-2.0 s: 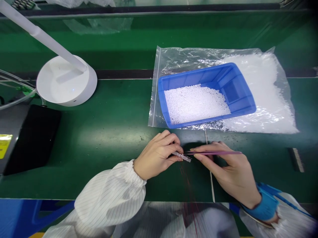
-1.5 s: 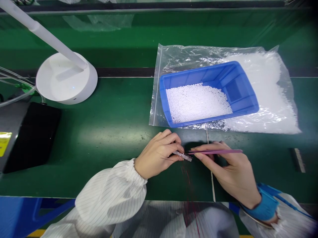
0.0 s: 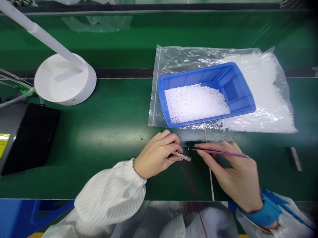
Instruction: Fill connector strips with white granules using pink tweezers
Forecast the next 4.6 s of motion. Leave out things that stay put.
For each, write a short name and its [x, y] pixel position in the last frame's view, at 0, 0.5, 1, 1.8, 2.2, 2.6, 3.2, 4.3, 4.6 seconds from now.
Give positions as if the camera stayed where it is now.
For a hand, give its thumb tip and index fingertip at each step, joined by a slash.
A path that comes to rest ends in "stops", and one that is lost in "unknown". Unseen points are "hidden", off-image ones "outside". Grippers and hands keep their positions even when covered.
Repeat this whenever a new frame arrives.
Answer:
pink tweezers: [219, 152] [216, 170] [297, 159] [237, 98] [246, 98] [273, 103] [232, 100] [215, 158] [214, 159]
right hand: [200, 152]/[198, 147] [208, 163]/[202, 159] [241, 146]/[246, 134] [220, 101]/[219, 104] [225, 102]/[225, 104] [240, 108]/[238, 104] [215, 105]/[215, 109] [198, 158]/[194, 156] [196, 160]/[192, 156]

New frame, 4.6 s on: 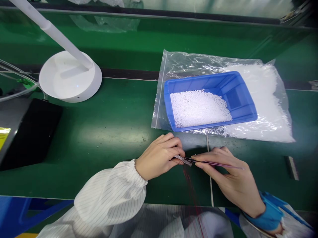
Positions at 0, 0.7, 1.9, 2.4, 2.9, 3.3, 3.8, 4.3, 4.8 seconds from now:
pink tweezers: [216, 164] [215, 165] [217, 162] [218, 160] [216, 161] [216, 160] [215, 157] [218, 161] [218, 159]

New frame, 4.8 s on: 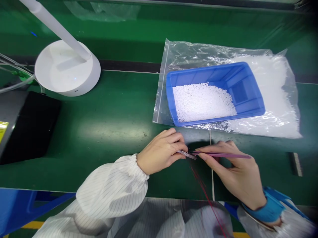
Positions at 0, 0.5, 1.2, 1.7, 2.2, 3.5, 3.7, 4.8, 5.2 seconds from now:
pink tweezers: [221, 155] [219, 155] [220, 156] [223, 159] [246, 190] [201, 161] [203, 165] [198, 166] [206, 170]
left hand: [186, 156]/[186, 154] [186, 155]/[186, 154] [187, 154]/[186, 154] [187, 155]/[186, 154] [184, 154]/[189, 150] [181, 152]/[186, 151] [182, 152]/[187, 151] [187, 161]/[188, 140] [187, 164]/[187, 138]
right hand: [201, 155]/[198, 152] [201, 155]/[198, 152] [201, 156]/[198, 153] [203, 157]/[200, 153] [228, 188]/[214, 184] [198, 159]/[192, 155] [198, 160]/[192, 157] [194, 161]/[190, 162] [202, 169]/[197, 163]

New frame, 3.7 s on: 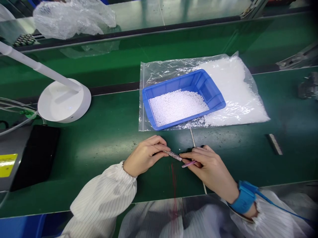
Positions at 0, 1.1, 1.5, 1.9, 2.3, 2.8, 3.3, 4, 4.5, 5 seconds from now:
pink tweezers: [191, 163] [186, 164] [194, 166] [198, 135] [204, 97] [196, 101] [231, 102] [206, 159] [205, 180] [218, 187]
connector strip with red wires: [173, 155] [171, 153] [172, 153] [171, 153] [171, 153] [172, 154] [172, 153] [172, 151] [173, 151] [170, 148]
left hand: [168, 154]/[173, 152] [175, 162]/[171, 142] [177, 164]/[170, 140] [175, 161]/[171, 140] [174, 161]/[171, 140] [174, 161]/[171, 141] [177, 161]/[171, 139] [179, 159]/[173, 140] [179, 155]/[169, 142] [174, 148]/[175, 146]
right hand: [186, 158]/[180, 157] [182, 160]/[179, 162] [190, 166]/[186, 161] unknown

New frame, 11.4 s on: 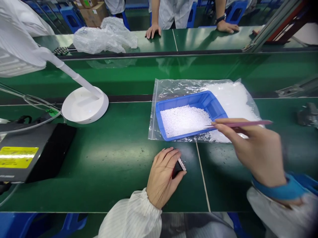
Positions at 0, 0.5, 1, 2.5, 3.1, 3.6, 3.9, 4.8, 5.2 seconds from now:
pink tweezers: [238, 124] [208, 117] [206, 117] [209, 159] [208, 161] [210, 160] [218, 170] [227, 192] [232, 199]
left hand: [184, 170]/[184, 154] [183, 170]/[184, 154] [184, 169]/[184, 154] [185, 169]/[184, 154] [185, 170]/[184, 153] [184, 170]/[183, 154] [184, 170]/[184, 154] [184, 187]/[187, 189] [186, 190]/[187, 194]
right hand: [216, 129]/[214, 125] [199, 120]/[198, 121] [197, 119]/[196, 120] [196, 159]/[192, 158] [194, 161]/[191, 159] [199, 160]/[195, 157] [204, 170]/[200, 166] [213, 189]/[209, 185] [214, 195]/[212, 193]

